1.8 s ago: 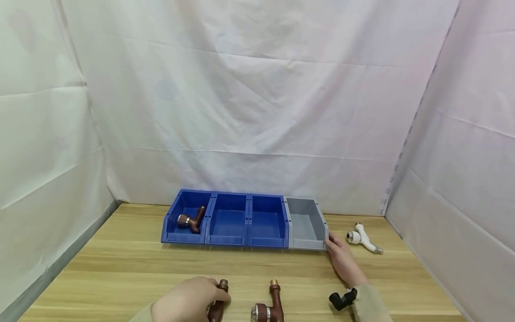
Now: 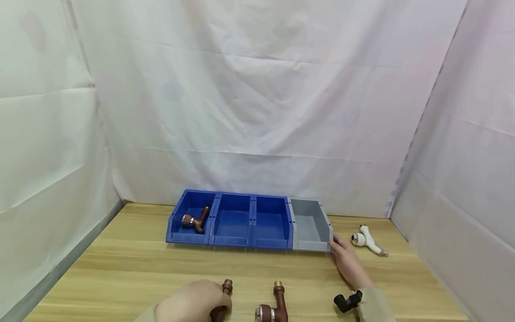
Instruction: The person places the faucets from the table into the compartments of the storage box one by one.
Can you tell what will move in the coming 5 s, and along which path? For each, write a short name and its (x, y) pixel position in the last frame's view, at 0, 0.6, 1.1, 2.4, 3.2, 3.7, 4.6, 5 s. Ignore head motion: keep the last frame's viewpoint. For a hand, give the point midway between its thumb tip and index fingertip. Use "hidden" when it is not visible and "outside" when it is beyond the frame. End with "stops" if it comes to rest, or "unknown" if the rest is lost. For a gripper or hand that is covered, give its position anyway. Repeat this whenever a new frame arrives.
brown faucet: (220, 307) (222, 306) (222, 304) (221, 290) (220, 282) (221, 279) (224, 271) (226, 267)
left hand: outside (221, 320) (220, 315) (219, 302) (218, 291) (219, 288) (223, 280) (227, 277)

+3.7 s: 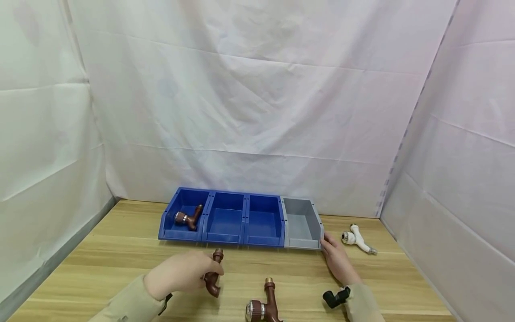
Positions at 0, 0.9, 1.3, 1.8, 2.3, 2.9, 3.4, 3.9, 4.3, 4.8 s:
brown faucet: (212, 275) (216, 268) (218, 264) (219, 261) (220, 260) (220, 255) (223, 253) (224, 250) (223, 245) (223, 242)
left hand: (210, 284) (215, 276) (219, 273) (219, 271) (221, 269) (221, 264) (224, 262) (225, 258) (225, 254) (224, 250)

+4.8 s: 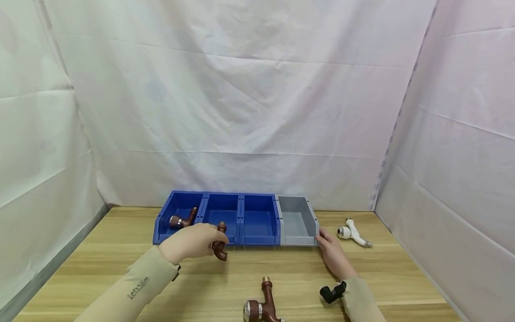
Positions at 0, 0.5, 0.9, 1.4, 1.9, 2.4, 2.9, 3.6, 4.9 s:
brown faucet: (218, 243) (218, 241) (218, 239) (218, 237) (219, 235) (219, 232) (220, 230) (220, 226) (219, 223)
left hand: (220, 252) (219, 250) (220, 247) (218, 244) (218, 242) (218, 241) (219, 238) (221, 235) (219, 230)

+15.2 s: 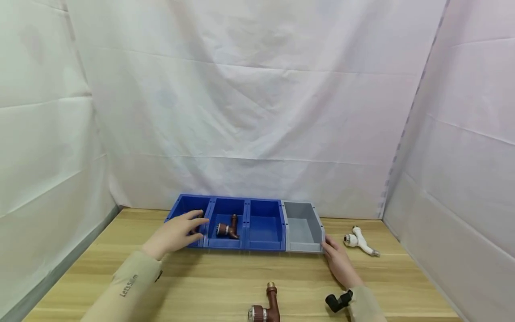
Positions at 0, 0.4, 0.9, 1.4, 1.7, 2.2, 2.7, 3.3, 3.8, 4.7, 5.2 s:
left hand: (204, 229) (175, 218) (168, 222) (168, 226) stops
right hand: (323, 240) (324, 241) (323, 240) (323, 240) (323, 240) (325, 239) (329, 229) (314, 234) (293, 252) (264, 292) (262, 306)

